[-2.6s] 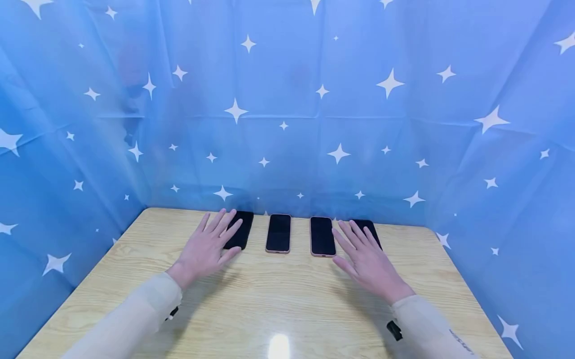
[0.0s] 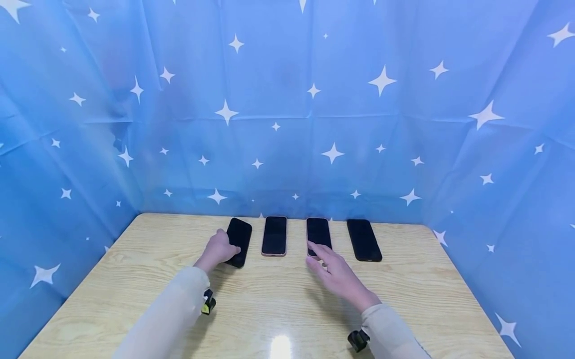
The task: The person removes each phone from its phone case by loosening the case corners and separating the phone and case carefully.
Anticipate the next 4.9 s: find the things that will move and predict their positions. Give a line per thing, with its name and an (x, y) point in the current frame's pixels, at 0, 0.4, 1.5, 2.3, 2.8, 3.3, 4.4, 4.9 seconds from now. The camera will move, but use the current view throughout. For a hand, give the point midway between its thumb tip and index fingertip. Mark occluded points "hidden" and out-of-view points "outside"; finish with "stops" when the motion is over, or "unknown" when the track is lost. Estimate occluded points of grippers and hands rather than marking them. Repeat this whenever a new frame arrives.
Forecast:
black-screen smartphone: (237, 242) (249, 243) (300, 258) (300, 260) (298, 260) (296, 259) (280, 239) (281, 238)
black phone case: (237, 242) (249, 243) (300, 258) (300, 260) (298, 260) (296, 259) (280, 239) (281, 238)
left hand: (237, 242) (250, 244) (296, 263) (296, 265) (294, 263) (292, 263) (280, 244) (279, 243)
right hand: (314, 250) (315, 249) (321, 238) (322, 236) (321, 238) (319, 236) (303, 259) (302, 260)

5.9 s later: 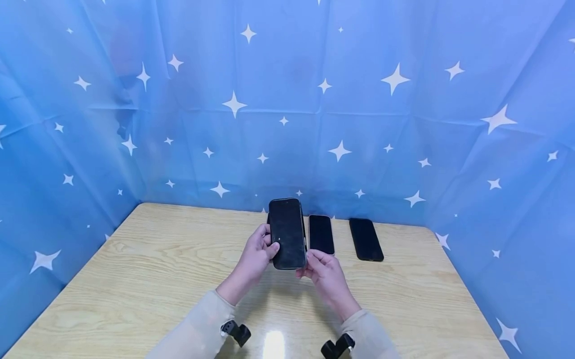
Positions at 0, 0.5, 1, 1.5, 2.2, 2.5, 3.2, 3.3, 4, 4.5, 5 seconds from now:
black-screen smartphone: (287, 233) (286, 235) (287, 234) (284, 234) (289, 241) (289, 239) (288, 240) (288, 240) (293, 239) (294, 242) (288, 254)
black phone case: (287, 233) (286, 235) (287, 234) (284, 234) (289, 241) (287, 239) (271, 238) (270, 238) (267, 238) (257, 228) (250, 220)
left hand: (286, 239) (286, 240) (285, 240) (283, 240) (286, 246) (285, 243) (283, 246) (282, 246) (267, 241) (254, 232) (247, 224)
right hand: (310, 255) (308, 259) (309, 261) (305, 261) (302, 271) (305, 271) (306, 270) (306, 269) (311, 262) (310, 265) (304, 279)

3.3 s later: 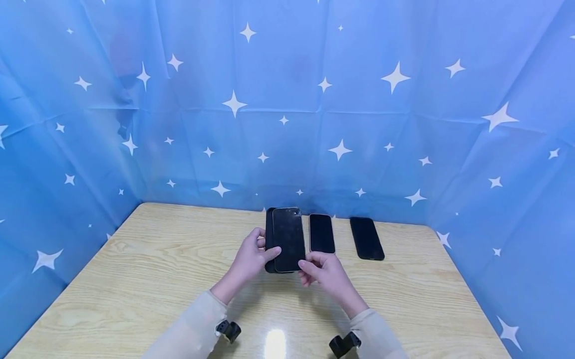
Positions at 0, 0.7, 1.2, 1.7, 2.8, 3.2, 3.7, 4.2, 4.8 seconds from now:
black-screen smartphone: (288, 239) (294, 238) (295, 242) (289, 253) (272, 278) (269, 280) stops
black phone case: (270, 237) (268, 237) (257, 227) (251, 220) (246, 217) (246, 218) (247, 219) (244, 219) (243, 223)
left hand: (283, 245) (268, 241) (255, 231) (248, 223) (242, 221) stops
right hand: (306, 268) (311, 261) (311, 264) (304, 278) (286, 301) (283, 308) (288, 311) (298, 296) (309, 268)

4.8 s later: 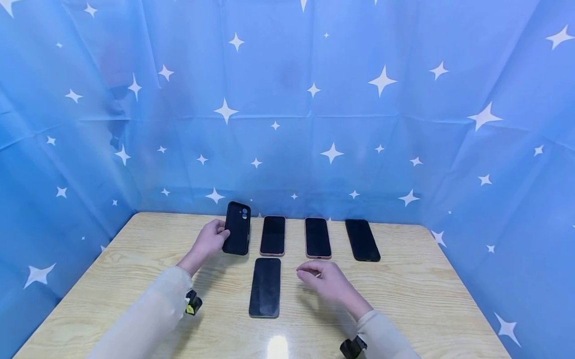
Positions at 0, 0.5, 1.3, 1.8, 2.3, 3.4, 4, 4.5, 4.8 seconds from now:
left hand: (234, 229) (235, 232) (237, 230) (241, 228) (258, 227) (277, 241) (280, 245) (277, 239) (278, 237)

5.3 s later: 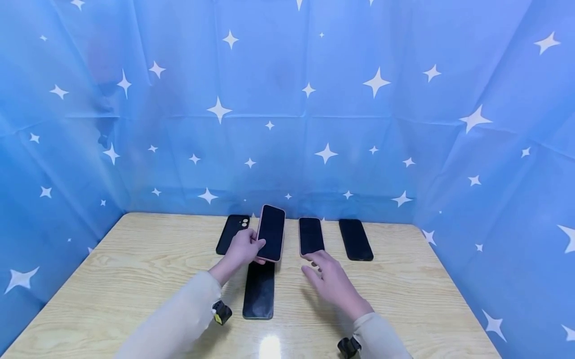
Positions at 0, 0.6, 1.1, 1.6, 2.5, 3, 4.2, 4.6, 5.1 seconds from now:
black-screen smartphone: (271, 233) (286, 236) (295, 232) (301, 234) (301, 239) (301, 239) (290, 231) (284, 225) (283, 221)
pink phone case: (271, 234) (286, 237) (295, 232) (301, 234) (301, 239) (301, 239) (290, 231) (284, 225) (283, 221)
left hand: (270, 243) (280, 250) (290, 247) (297, 249) (301, 250) (299, 250) (289, 242) (283, 236) (282, 233)
right hand: (308, 262) (315, 236) (316, 217) (320, 212) (321, 214) (323, 215) (314, 224) (306, 240) (303, 246)

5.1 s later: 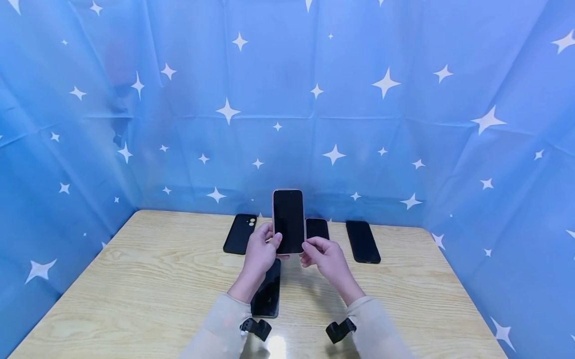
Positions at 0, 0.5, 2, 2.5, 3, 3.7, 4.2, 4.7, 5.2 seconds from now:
black-screen smartphone: (289, 221) (290, 221) (295, 221) (295, 225) (299, 227) (300, 228) (295, 229) stops
pink phone case: (289, 221) (290, 221) (295, 221) (295, 225) (299, 227) (299, 228) (293, 229) (280, 230) (280, 231)
left hand: (288, 233) (290, 231) (293, 234) (295, 235) (298, 237) (298, 240) (295, 240) (293, 243) (290, 246)
right hand: (309, 247) (312, 243) (317, 242) (317, 243) (317, 244) (318, 250) (310, 259) (310, 262) (313, 257)

